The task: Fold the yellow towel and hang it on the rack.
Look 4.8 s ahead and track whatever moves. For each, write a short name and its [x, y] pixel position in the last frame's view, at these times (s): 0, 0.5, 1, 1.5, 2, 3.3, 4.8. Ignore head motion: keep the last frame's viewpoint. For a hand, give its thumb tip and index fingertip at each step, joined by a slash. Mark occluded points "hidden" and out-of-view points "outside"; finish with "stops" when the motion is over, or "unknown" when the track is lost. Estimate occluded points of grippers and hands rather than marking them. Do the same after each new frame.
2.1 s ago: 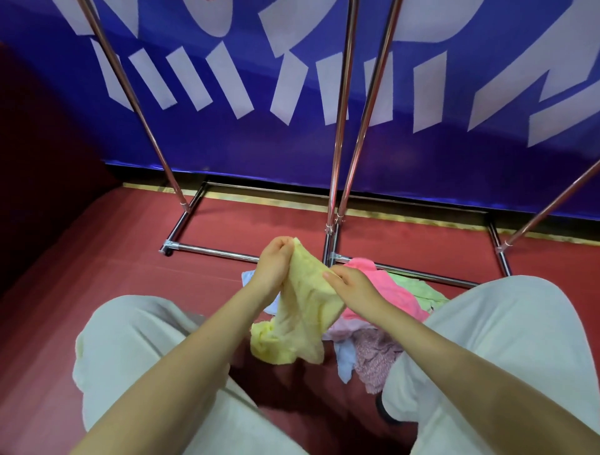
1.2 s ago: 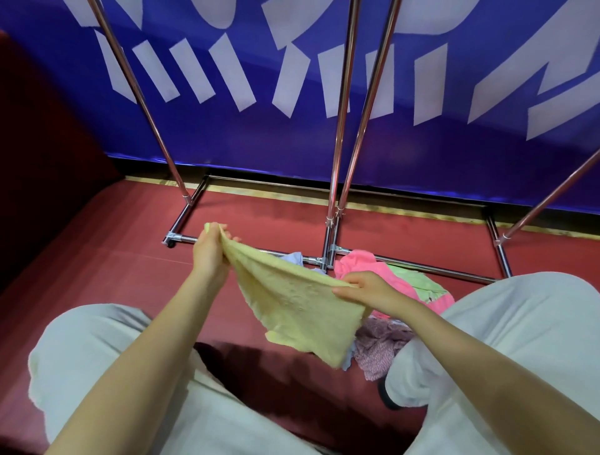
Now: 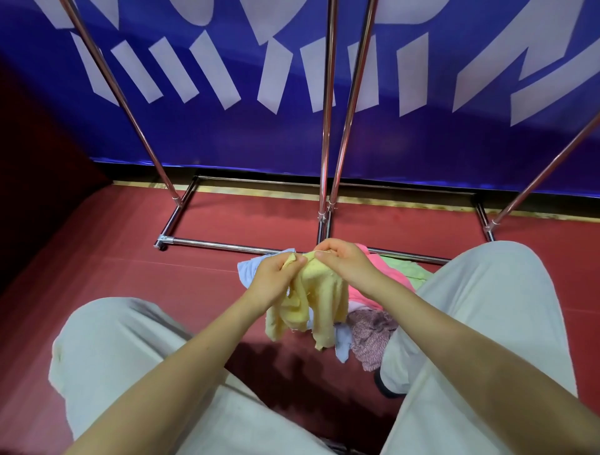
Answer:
yellow towel: [309, 293] [307, 286] [293, 293] [298, 288] [323, 301] [297, 292] [310, 297]
left hand: [303, 259]/[302, 274] [263, 243]/[263, 257] [236, 248]/[236, 261] [250, 245]/[261, 243] [305, 256]/[319, 253] [237, 236]/[254, 247] [284, 252]/[285, 255]
right hand: [314, 252]/[311, 254] [324, 262]/[323, 267] [328, 277]/[334, 283] [328, 250]/[326, 254] [323, 253]/[318, 257] [333, 245]/[323, 243] [319, 247]/[317, 251]

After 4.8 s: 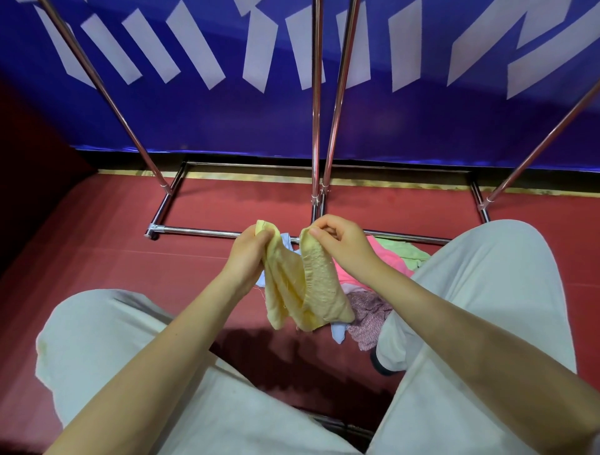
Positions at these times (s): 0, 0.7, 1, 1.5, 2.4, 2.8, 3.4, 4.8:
yellow towel: [302, 281] [300, 270] [311, 279] [304, 276] [305, 280] [289, 273] [267, 289] [273, 263]
left hand: [274, 236]/[276, 239] [281, 225]/[292, 222] [276, 234]/[289, 229] [296, 236]/[311, 239] [286, 235]/[300, 238] [238, 227]/[250, 220] [185, 241]/[197, 235] [180, 232]/[190, 222]
right hand: [310, 230]/[307, 234] [307, 227]/[307, 228] [310, 224]/[308, 227] [301, 227]/[305, 229] [299, 240]/[300, 235] [302, 255]/[304, 257] [321, 275]/[331, 274] [349, 236]/[353, 233]

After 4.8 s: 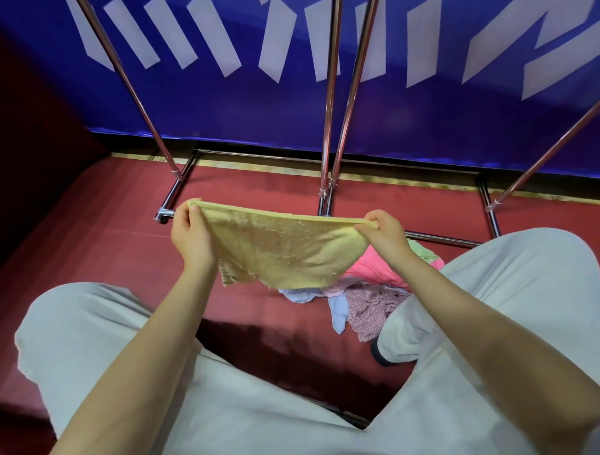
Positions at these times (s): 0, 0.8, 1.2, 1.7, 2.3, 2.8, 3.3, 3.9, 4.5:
yellow towel: [281, 246] [315, 262] [307, 246] [317, 257] [307, 257] [318, 262] [317, 263] [321, 269] [299, 245]
left hand: [194, 210]/[203, 202] [257, 225]/[262, 228] [282, 216]/[289, 219] [305, 213]/[313, 215] [301, 215]/[318, 213] [304, 218]/[318, 214] [313, 219]/[329, 218] [307, 221]/[320, 220] [266, 197]/[280, 193]
right hand: [356, 225]/[360, 222] [370, 213]/[372, 217] [321, 211]/[324, 214] [326, 207]/[329, 215] [318, 217]/[311, 204] [320, 210]/[314, 210] [319, 211]/[321, 214] [319, 219]/[318, 218] [317, 217]/[323, 208]

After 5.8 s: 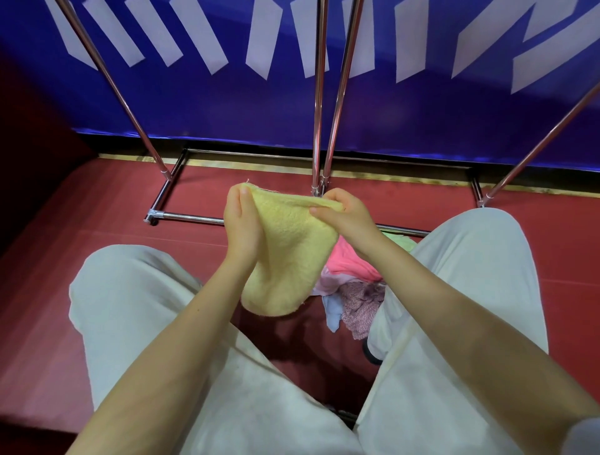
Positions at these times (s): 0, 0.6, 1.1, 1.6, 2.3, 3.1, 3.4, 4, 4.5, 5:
yellow towel: [286, 246] [310, 253] [310, 261] [299, 252] [318, 264] [286, 236] [275, 239] [262, 236] [268, 235] [296, 175]
left hand: [242, 190]/[256, 198] [261, 209]/[274, 219] [280, 215]/[291, 212] [278, 211]/[290, 209] [295, 203]/[307, 202] [256, 184]/[272, 183] [239, 174]/[253, 179] [189, 177]/[205, 176] [182, 188]/[192, 184] [214, 172]/[215, 159]
right hand: [309, 209]/[318, 206] [328, 206]/[338, 205] [309, 212]/[323, 220] [303, 221]/[298, 221] [310, 199]/[321, 212] [281, 241]/[283, 229] [283, 243]/[279, 243] [278, 252]/[278, 253] [294, 220]/[292, 232] [297, 151]/[313, 161]

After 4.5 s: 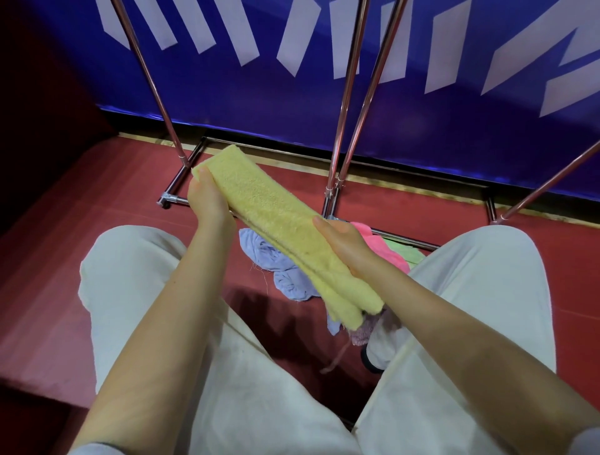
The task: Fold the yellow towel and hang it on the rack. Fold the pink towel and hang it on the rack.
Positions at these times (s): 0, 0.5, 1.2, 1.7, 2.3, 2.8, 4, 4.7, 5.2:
yellow towel: [286, 230] [320, 173] outside outside outside outside hidden hidden hidden
bright pink towel: [382, 250] [382, 250] [382, 250] [382, 250] [382, 250] [382, 250] [375, 256] [373, 239] [331, 252]
left hand: [207, 174]/[217, 172] [240, 161]/[241, 149] outside outside outside outside [302, 254]/[309, 257] [310, 228]/[314, 229] [301, 215]/[307, 211]
right hand: [313, 218]/[310, 230] [326, 150]/[339, 162] outside outside outside outside [343, 270]/[345, 266] [338, 221]/[337, 226] [329, 206]/[324, 212]

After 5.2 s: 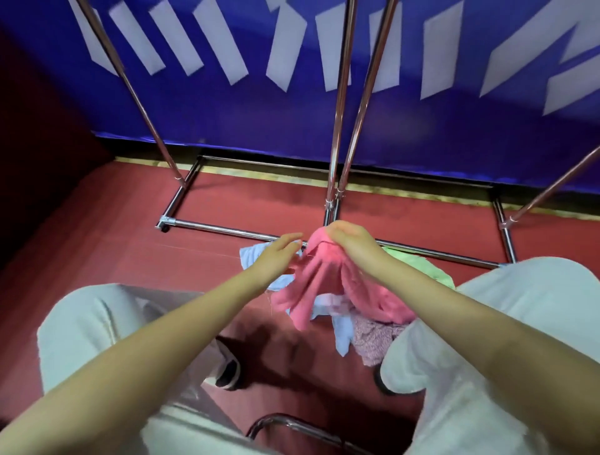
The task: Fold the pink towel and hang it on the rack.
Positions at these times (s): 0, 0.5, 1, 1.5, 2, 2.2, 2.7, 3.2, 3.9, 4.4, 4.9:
bright pink towel: [333, 280] [347, 327] [334, 331] [328, 341] [325, 313] [324, 308] [334, 304] [351, 331] [332, 304] [320, 291] [331, 321]
left hand: [298, 242]/[305, 236] [324, 272]/[330, 279] [309, 264]/[317, 277] [305, 272]/[312, 286] [296, 253]/[298, 264] [274, 239]/[279, 244] [272, 230]/[274, 239] [338, 278]/[330, 289] [299, 243]/[312, 247] [247, 229]/[257, 225] [311, 262]/[323, 246]
right hand: [327, 232]/[322, 239] [331, 254]/[324, 262] [331, 280]/[329, 281] [342, 296]/[345, 300] [367, 287]/[365, 295] [365, 276]/[364, 287] [340, 252]/[334, 257] [352, 253]/[343, 254] [334, 267]/[342, 277] [348, 261]/[353, 269] [332, 250]/[326, 254]

